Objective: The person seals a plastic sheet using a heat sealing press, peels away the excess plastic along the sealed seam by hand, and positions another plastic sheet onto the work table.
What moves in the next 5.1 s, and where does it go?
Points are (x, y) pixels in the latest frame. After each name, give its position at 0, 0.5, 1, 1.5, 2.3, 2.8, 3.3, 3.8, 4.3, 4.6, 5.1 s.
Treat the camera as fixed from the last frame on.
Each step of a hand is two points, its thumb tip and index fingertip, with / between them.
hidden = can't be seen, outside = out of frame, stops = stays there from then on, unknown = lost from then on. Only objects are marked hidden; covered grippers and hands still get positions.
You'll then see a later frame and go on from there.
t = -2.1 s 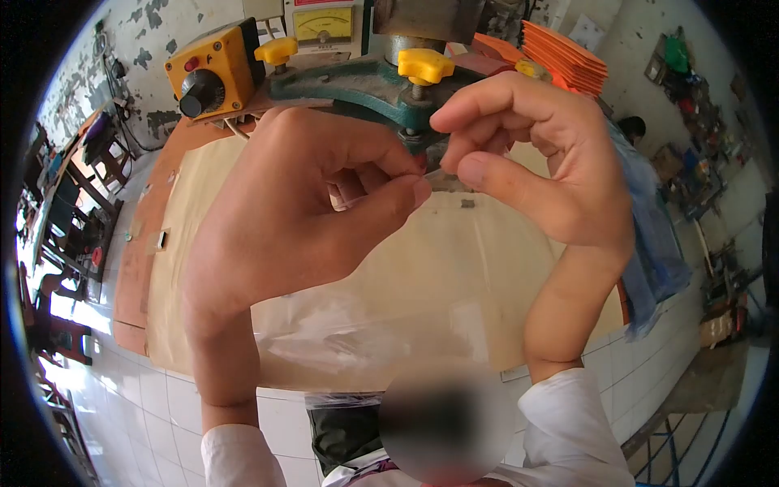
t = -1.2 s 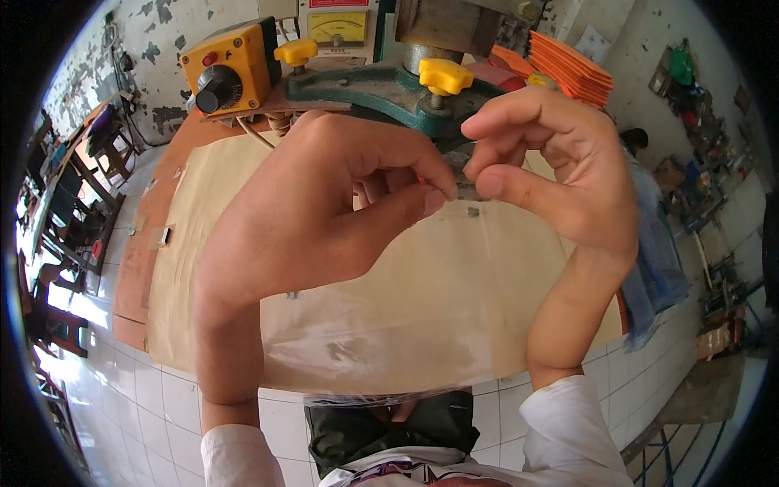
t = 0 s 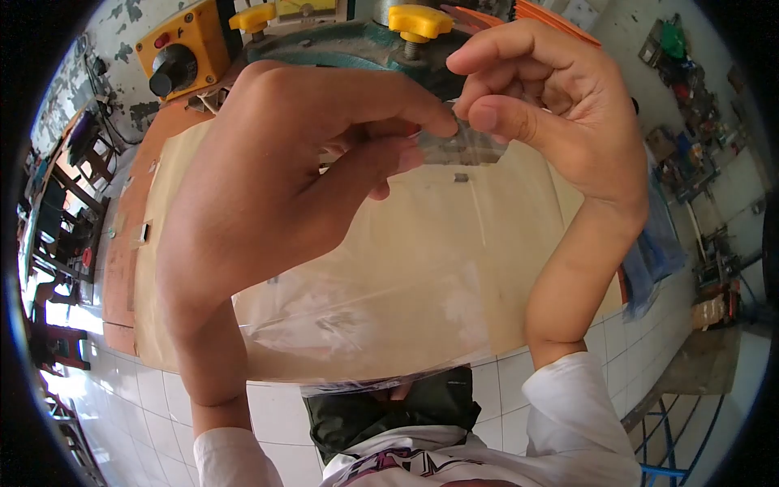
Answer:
clear plastic sheet: (389, 274) (378, 277) (367, 281) (369, 284) (403, 283) (481, 196) (479, 200) (413, 218) (376, 243) (381, 253) (385, 281)
left hand: (386, 151)/(423, 130) (382, 144)/(429, 112) (404, 157)/(416, 138) (394, 154)/(412, 150) (374, 112)/(406, 100) (370, 126)/(424, 96) (402, 125)/(422, 97) (381, 109)/(403, 86) (372, 109)/(397, 90) (387, 120)/(399, 104) (405, 148)/(422, 141)
right hand: (471, 114)/(455, 63) (456, 119)/(445, 71) (464, 131)/(454, 84) (457, 116)/(447, 77) (595, 81)/(540, 70) (660, 81)/(567, 109) (624, 89)/(548, 149) (573, 76)/(460, 67) (511, 114)/(457, 95) (485, 123)/(464, 107) (484, 150)/(435, 92)

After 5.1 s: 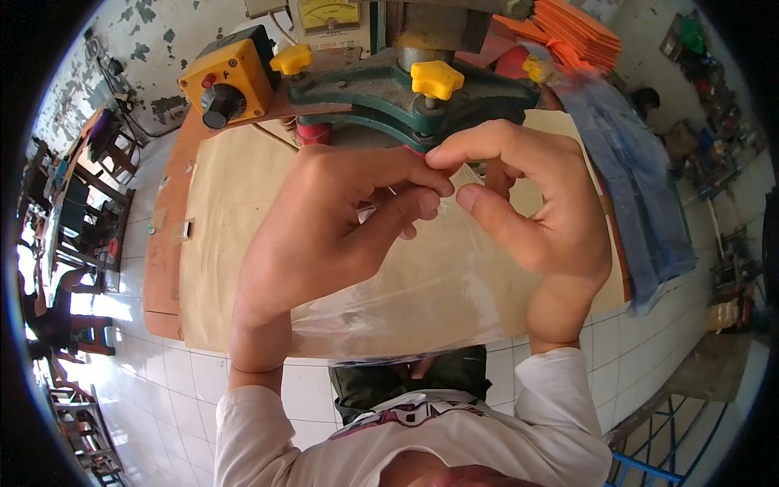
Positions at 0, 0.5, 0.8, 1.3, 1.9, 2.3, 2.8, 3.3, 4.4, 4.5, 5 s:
clear plastic sheet: (408, 286) (408, 285) (411, 287) (408, 292) (409, 293) (410, 293) (417, 299) (416, 301) (413, 294) (414, 300) (409, 303)
left hand: (422, 197)/(434, 188) (433, 200)/(435, 191) (427, 200)/(419, 196) (430, 217)/(428, 209) (415, 222)/(429, 213) (426, 217)/(431, 213) (449, 234)/(431, 217) (442, 228)/(425, 211) (441, 217)/(421, 213) (448, 223)/(427, 213) (448, 237)/(433, 217)
right hand: (477, 197)/(442, 161) (460, 188)/(450, 159) (462, 193)/(463, 177) (459, 193)/(464, 183) (470, 200)/(457, 177) (457, 208)/(455, 184) (457, 207)/(466, 194) (446, 196)/(456, 187) (461, 197)/(470, 189) (459, 202)/(466, 188) (441, 213)/(463, 201)

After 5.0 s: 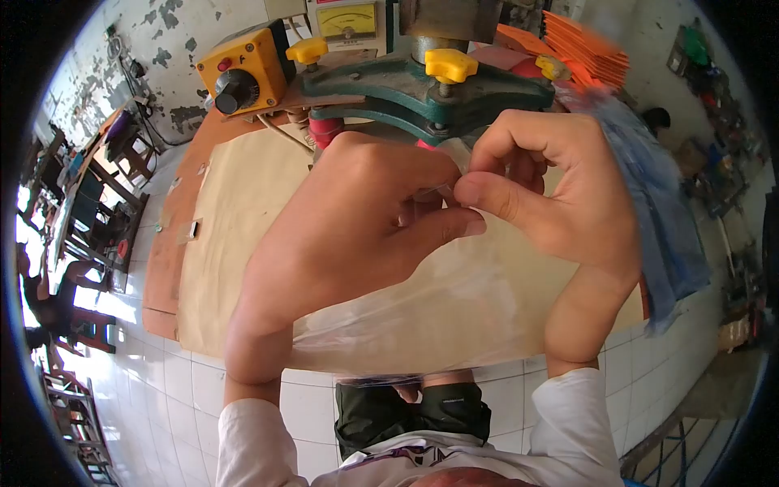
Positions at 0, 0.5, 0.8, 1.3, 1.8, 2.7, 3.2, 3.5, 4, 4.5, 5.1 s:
clear plastic sheet: (420, 298) (415, 318) (411, 326) (421, 343) (420, 361) (450, 353) (444, 343) (448, 348) (437, 359) (462, 357) (490, 344)
left hand: (465, 225)/(449, 203) (463, 257)/(453, 234) (409, 256)/(391, 232) (72, 340)/(59, 323) (88, 364)/(72, 341) (132, 388)/(111, 340) (134, 402)/(111, 346) (130, 418)/(103, 354) (136, 462)/(96, 389) (118, 483)/(61, 392) unknown
right hand: (458, 193)/(481, 182) (484, 218)/(479, 184) (502, 234)/(513, 215) (517, 243)/(532, 232) (535, 269)/(552, 249) (553, 258)/(566, 249) (561, 265)/(576, 245) (567, 267)/(583, 247) (564, 275)/(587, 246) (572, 260)/(590, 244) (579, 243)/(592, 233)

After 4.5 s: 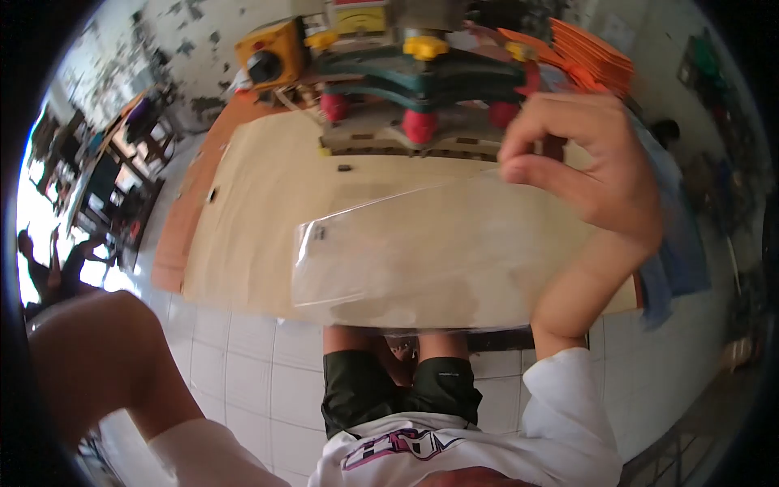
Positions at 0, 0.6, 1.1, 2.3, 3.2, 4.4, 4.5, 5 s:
clear plastic sheet: (420, 256) (443, 241) (426, 218) (434, 193) (400, 200) (418, 209) (418, 207) (417, 201)
right hand: (511, 168)/(528, 158) (517, 157)/(531, 151) (506, 131)/(524, 127) (491, 131)/(502, 124) (489, 97)/(509, 99) (491, 115)/(496, 109) (467, 115)/(468, 103) (468, 117)/(453, 100)

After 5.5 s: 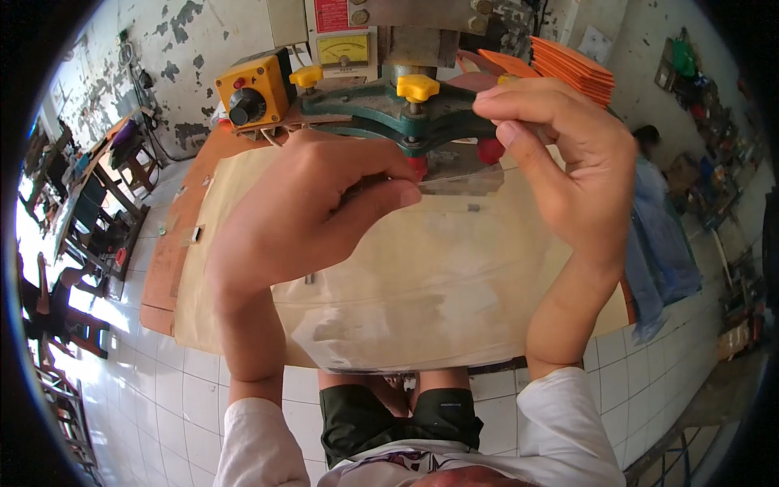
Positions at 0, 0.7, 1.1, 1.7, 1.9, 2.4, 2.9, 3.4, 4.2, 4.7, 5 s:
clear plastic sheet: (416, 273) (426, 269) (421, 266) (423, 262) (424, 264) (406, 265) (391, 264) (401, 269) (397, 279) stops
left hand: (406, 189)/(393, 191) (397, 176)/(387, 178) (393, 165)/(389, 173) (404, 167)/(393, 169) (404, 175)/(393, 175) (413, 190)/(399, 185) (413, 193)/(403, 188) (420, 201)/(407, 194) (426, 215)/(416, 208) (401, 197)/(385, 190) (405, 203)/(392, 196)
right hand: (498, 122)/(489, 100) (488, 175)/(480, 153) (488, 169)/(476, 153) (493, 171)/(449, 155) (478, 171)/(446, 145) (456, 177)/(456, 173) (455, 155)/(458, 160) (463, 185)/(458, 172) (471, 199)/(463, 187) (501, 172)/(495, 165) (464, 185)/(456, 167)

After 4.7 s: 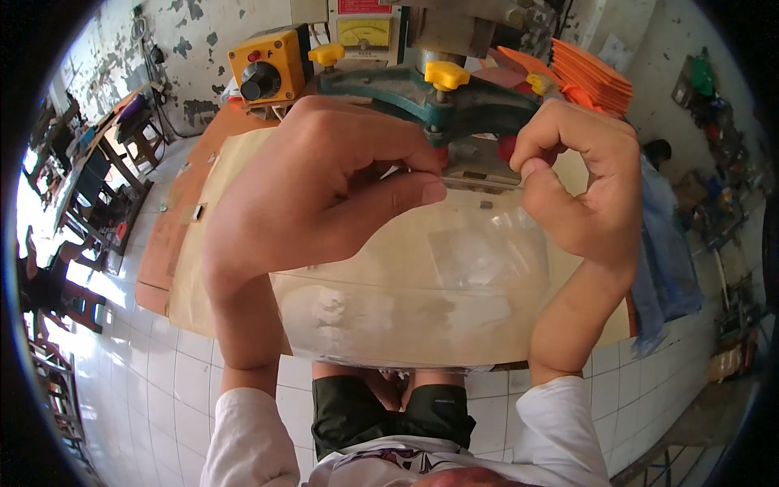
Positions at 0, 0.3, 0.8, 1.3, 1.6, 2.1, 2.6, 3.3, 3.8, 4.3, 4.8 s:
left hand: (428, 189)/(411, 181) (432, 196)/(418, 187) (439, 208)/(430, 196) (438, 206)/(428, 193) (436, 206)/(426, 195) (438, 203)/(434, 196) (439, 209)/(428, 201) (443, 214)/(443, 207) (447, 212)/(444, 205) (432, 200)/(422, 190) (439, 211)/(432, 200)
right hand: (535, 173)/(531, 165) (497, 183)/(492, 163) (487, 185)/(487, 174) (507, 181)/(533, 189) (501, 183)/(515, 187) (483, 189)/(487, 182) (512, 173)/(496, 160) (500, 203)/(496, 193) (485, 196)/(497, 192) (540, 168)/(548, 165) (499, 191)/(494, 171)

